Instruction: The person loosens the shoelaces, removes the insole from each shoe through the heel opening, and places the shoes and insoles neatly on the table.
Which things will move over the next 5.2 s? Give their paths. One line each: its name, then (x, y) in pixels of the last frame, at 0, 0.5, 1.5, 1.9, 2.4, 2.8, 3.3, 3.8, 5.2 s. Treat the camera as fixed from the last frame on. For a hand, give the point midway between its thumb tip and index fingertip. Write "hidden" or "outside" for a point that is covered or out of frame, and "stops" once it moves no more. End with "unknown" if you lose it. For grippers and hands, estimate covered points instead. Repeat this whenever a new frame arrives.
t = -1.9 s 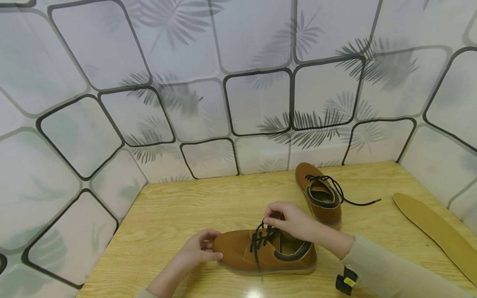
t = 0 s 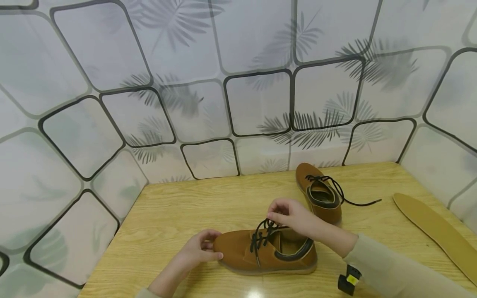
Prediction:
right hand: (267, 217) (265, 229) (266, 219) (266, 226) (269, 214) (268, 214) (266, 227) (267, 221) (268, 217)

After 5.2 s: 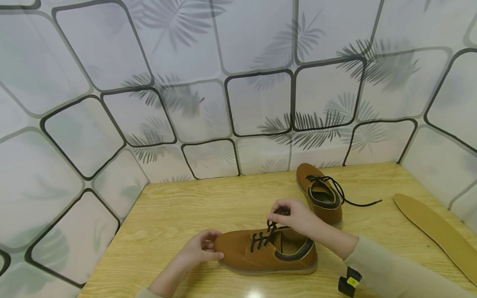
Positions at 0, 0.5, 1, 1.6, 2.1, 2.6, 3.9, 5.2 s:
right hand: (269, 217) (270, 214) (269, 221) (273, 209) (272, 220) (274, 218) (282, 193) (282, 202)

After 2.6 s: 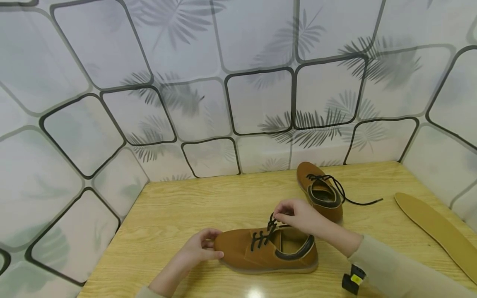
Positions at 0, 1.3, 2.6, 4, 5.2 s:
right hand: (274, 217) (282, 192) (282, 201) (281, 227) (283, 244)

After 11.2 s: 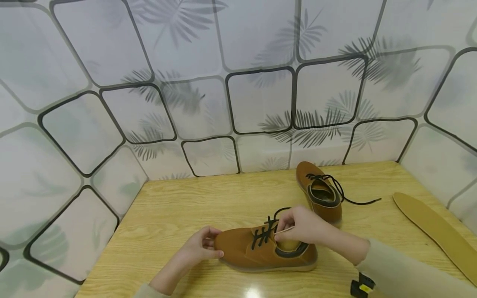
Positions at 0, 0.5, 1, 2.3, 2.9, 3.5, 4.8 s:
tan insole: (288, 243) (288, 241) (288, 239) (291, 237) (294, 237) (296, 236) (306, 233)
right hand: (277, 238) (279, 236) (277, 229) (285, 226) (290, 223) (294, 221) (311, 218)

